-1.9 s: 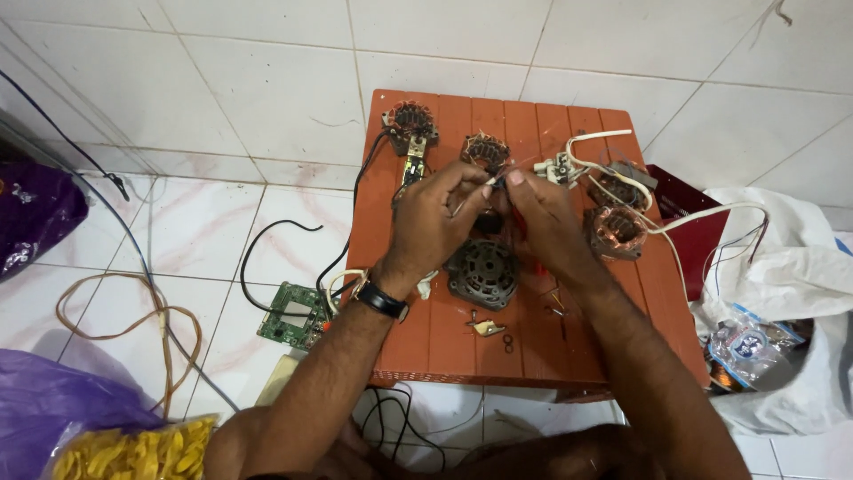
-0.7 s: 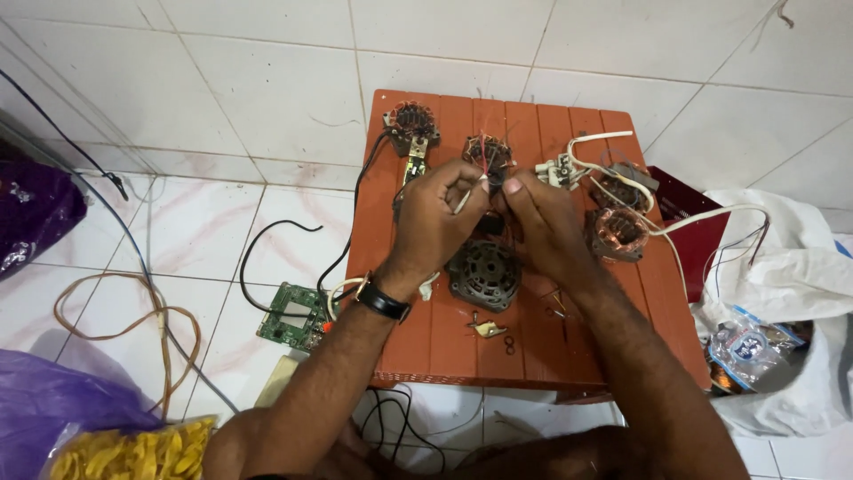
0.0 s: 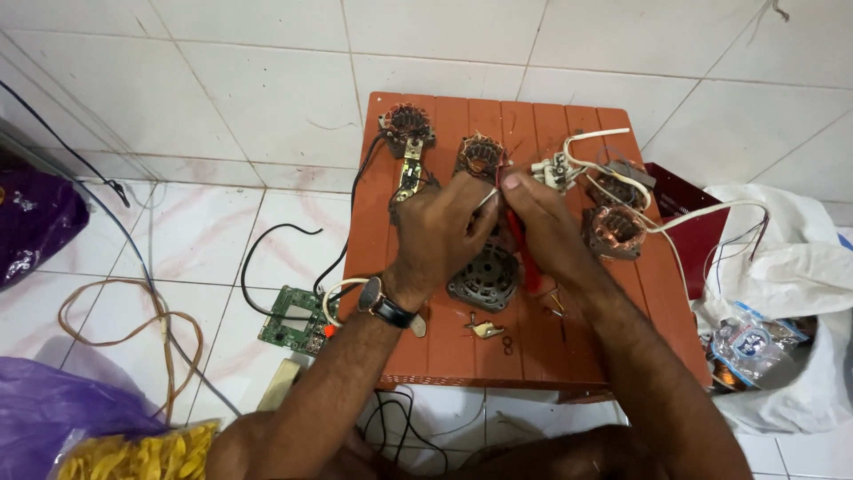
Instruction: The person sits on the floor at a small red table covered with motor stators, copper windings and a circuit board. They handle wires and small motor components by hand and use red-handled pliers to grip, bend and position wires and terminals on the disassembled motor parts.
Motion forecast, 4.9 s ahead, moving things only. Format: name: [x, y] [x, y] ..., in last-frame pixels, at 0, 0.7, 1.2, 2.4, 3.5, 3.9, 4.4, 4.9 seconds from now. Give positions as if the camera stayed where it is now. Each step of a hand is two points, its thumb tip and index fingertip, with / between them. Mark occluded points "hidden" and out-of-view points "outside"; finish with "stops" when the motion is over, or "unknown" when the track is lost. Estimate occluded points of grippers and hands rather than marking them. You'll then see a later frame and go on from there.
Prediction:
white electrical cable with stripped wires: [485, 199] [493, 197] [490, 197] [493, 199] [469, 202] [340, 296] [351, 303] [421, 298]
red utility knife: [520, 240] [526, 251] [520, 252] [521, 254] [530, 254] stops
left hand: [496, 191]/[483, 193] [495, 196]/[492, 199] [493, 199]/[488, 200] [493, 202]/[492, 197] [488, 193]/[480, 188] [493, 194]/[477, 219] [500, 195]/[481, 229] [476, 181]/[469, 218]
right hand: [508, 181]/[494, 215] [519, 180]/[503, 220] [513, 185]/[498, 222] [524, 187]/[518, 234] [493, 197]/[492, 195] [494, 203]/[503, 210] [601, 150]/[592, 149] [502, 201]/[509, 175]

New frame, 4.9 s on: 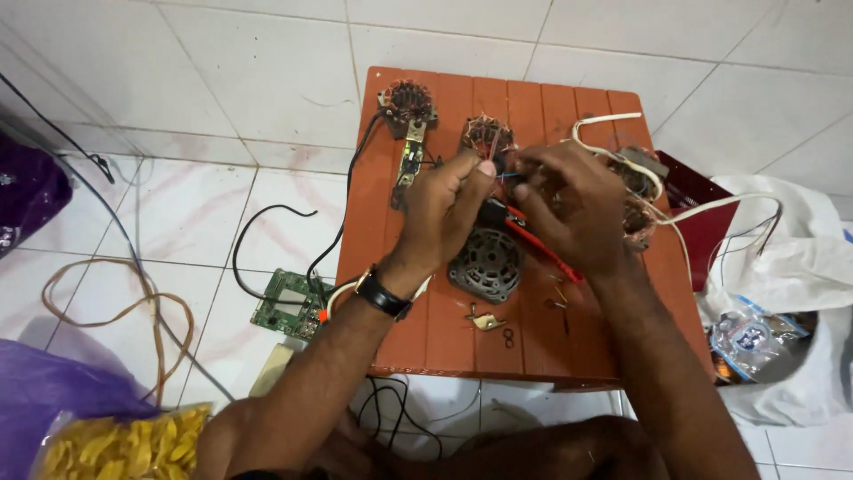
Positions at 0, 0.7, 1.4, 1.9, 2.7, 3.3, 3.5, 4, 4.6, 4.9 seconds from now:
white electrical cable with stripped wires: [422, 287] [349, 288] [438, 294] [431, 289] [427, 288] [447, 286] [413, 246] [438, 263] [440, 276] [443, 286]
left hand: [484, 163]/[475, 203] [496, 167]/[478, 206] [500, 180]/[502, 204] [492, 171]/[492, 205] [493, 168]/[491, 181] [501, 164]/[491, 188] [420, 95]/[424, 122] [466, 149]/[461, 172] [474, 171]/[466, 201] [477, 176]/[473, 211]
right hand: [511, 185]/[519, 158] [503, 176]/[509, 185] [556, 134]/[563, 128] [503, 185]/[507, 162] [480, 200]/[492, 198] [493, 202]/[501, 229] [426, 325]/[426, 333] [469, 206]/[492, 190] [483, 202]/[489, 237] [481, 210]/[492, 245]

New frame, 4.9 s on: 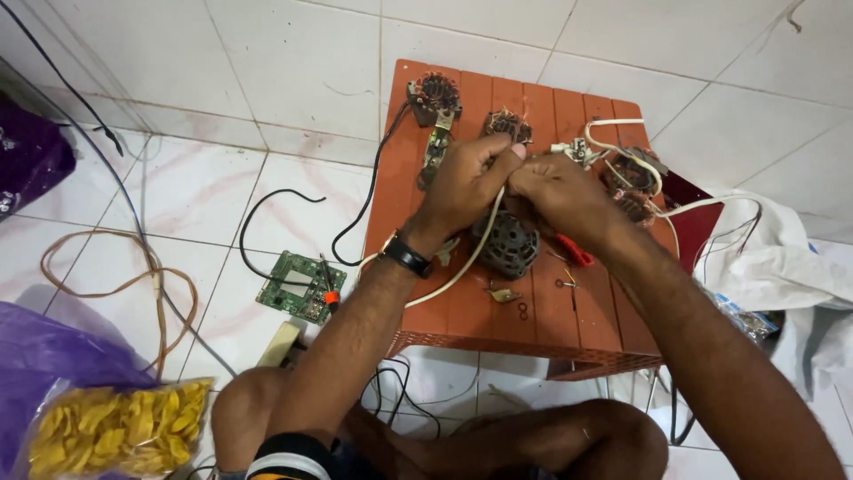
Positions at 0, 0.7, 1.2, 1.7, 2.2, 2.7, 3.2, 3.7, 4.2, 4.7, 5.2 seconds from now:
white electrical cable with stripped wires: [476, 251] [468, 257] [460, 251] [445, 225] [447, 221] [457, 227] [454, 236] [464, 228] [465, 232] [448, 242] [453, 255]
left hand: [518, 149]/[509, 182] [512, 141]/[495, 178] [493, 155]/[506, 152] [495, 134]/[481, 147] [503, 142]/[495, 157] [505, 163]/[495, 166] [496, 163]/[490, 169] [502, 158]/[496, 168] [508, 162]/[501, 170] [511, 160]/[503, 167] [510, 182]/[503, 186]
right hand: [513, 184]/[521, 216] [521, 213]/[538, 241] [516, 192]/[509, 211] [556, 130]/[546, 130] [523, 161]/[518, 145] [512, 166]/[516, 157] [619, 96]/[619, 94] [516, 161]/[514, 144] [518, 164]/[516, 156] [523, 153]/[522, 151] [692, 95]/[693, 98]

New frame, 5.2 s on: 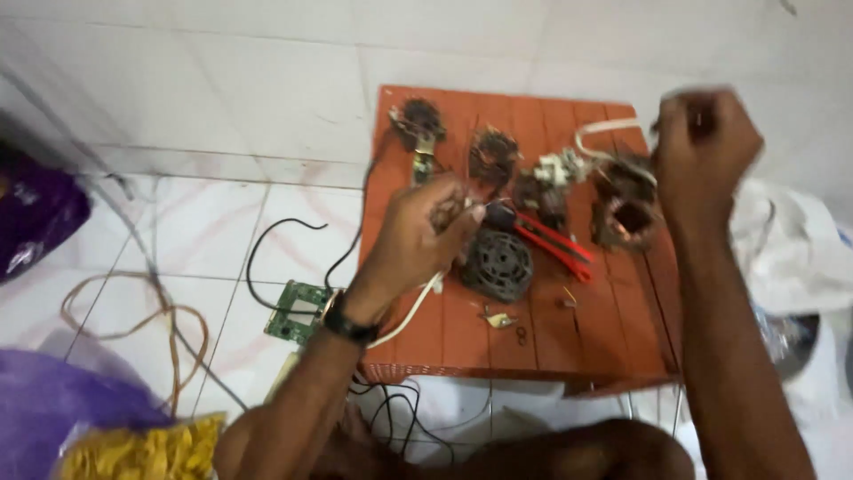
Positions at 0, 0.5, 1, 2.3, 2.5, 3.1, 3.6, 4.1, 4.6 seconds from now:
white electrical cable with stripped wires: [426, 291] [436, 321] [421, 356] [437, 259] [439, 243] [444, 227] [443, 236] [449, 235] [454, 245]
left hand: [481, 213]/[475, 217] [502, 245]/[470, 256] [515, 276]/[498, 285] [509, 186]/[494, 197] [506, 169]/[491, 186] [486, 152]/[485, 159] [481, 151]/[481, 157] [481, 155]/[479, 164] [497, 176]/[492, 187]
right hand: [673, 107]/[674, 110] [531, 267]/[527, 226] [529, 273]/[528, 264] [528, 145]/[531, 132] [516, 144]/[519, 139] [512, 157]/[505, 157] [500, 173]/[497, 176] [505, 162]/[504, 192] [500, 169]/[500, 170]

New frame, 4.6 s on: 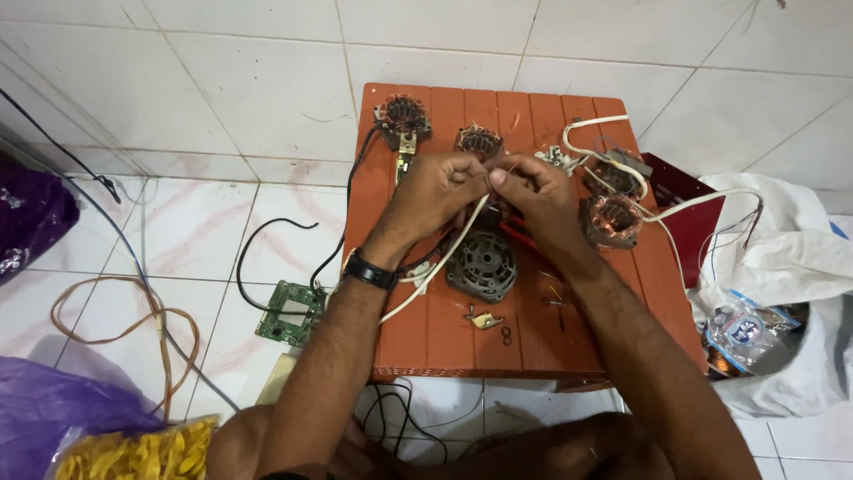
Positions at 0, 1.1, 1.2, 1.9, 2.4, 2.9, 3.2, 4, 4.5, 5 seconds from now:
white electrical cable with stripped wires: [449, 252] [433, 245] [430, 242] [437, 246] [437, 248] [432, 249] [440, 237] [421, 257] [418, 275] [411, 276]
left hand: [491, 180]/[487, 192] [480, 166]/[479, 169] [470, 156]/[471, 160] [477, 159]/[476, 162] [478, 168]/[476, 174] [483, 164]/[482, 169] [484, 156]/[489, 160] [481, 174]/[480, 160] [483, 172]/[478, 179] [453, 166]/[450, 174]
right hand: [495, 172]/[495, 173] [509, 167]/[512, 175] [502, 176]/[507, 182] [498, 177]/[497, 167] [491, 171]/[487, 207] [474, 203]/[474, 216] [493, 178]/[495, 211] [523, 164]/[520, 148] [494, 190]/[499, 190] [568, 269]/[569, 253]

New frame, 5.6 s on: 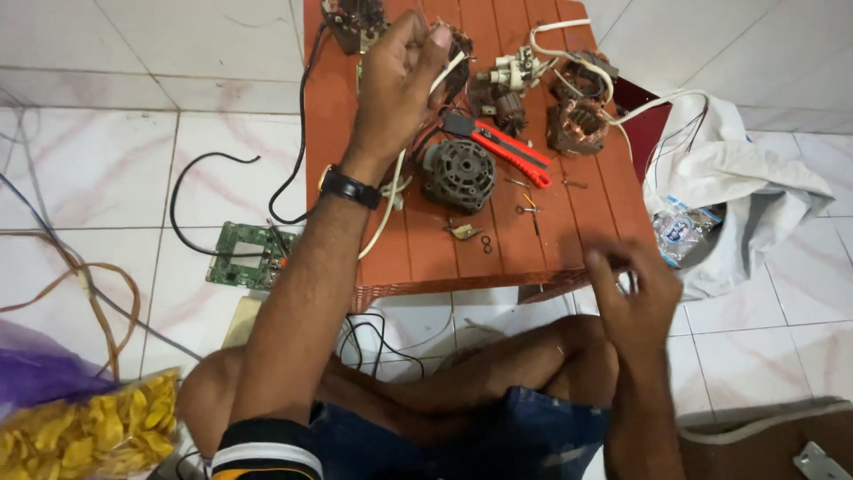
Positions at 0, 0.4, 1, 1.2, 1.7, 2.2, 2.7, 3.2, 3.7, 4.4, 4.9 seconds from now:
white electrical cable with stripped wires: [397, 173] [395, 170] [396, 170] [393, 170] [401, 167] [396, 166] [400, 165] [397, 155] stops
red utility knife: [507, 149] [507, 149] [560, 108] [523, 121] [494, 62] [520, 51] [516, 55] [499, 94] [492, 100] [495, 109] [503, 119]
left hand: [444, 40]/[438, 58] [414, 14]/[426, 51] [423, 49]/[432, 44] [421, 48]/[426, 36] [445, 55]/[447, 48] [463, 44]/[455, 71] [448, 36]/[449, 83] [437, 27]/[443, 63] [452, 34]/[457, 75] [460, 37]/[461, 79] [474, 44]/[467, 72]
right hand: [592, 259]/[598, 248] [510, 151]/[530, 137] [574, 115]/[578, 97] [534, 103]/[527, 83] [456, 45]/[460, 51] [479, 32]/[486, 30] [472, 39]/[477, 35] [501, 34]/[490, 29] [492, 38]/[472, 54] [494, 37]/[475, 74] [501, 43]/[483, 98]

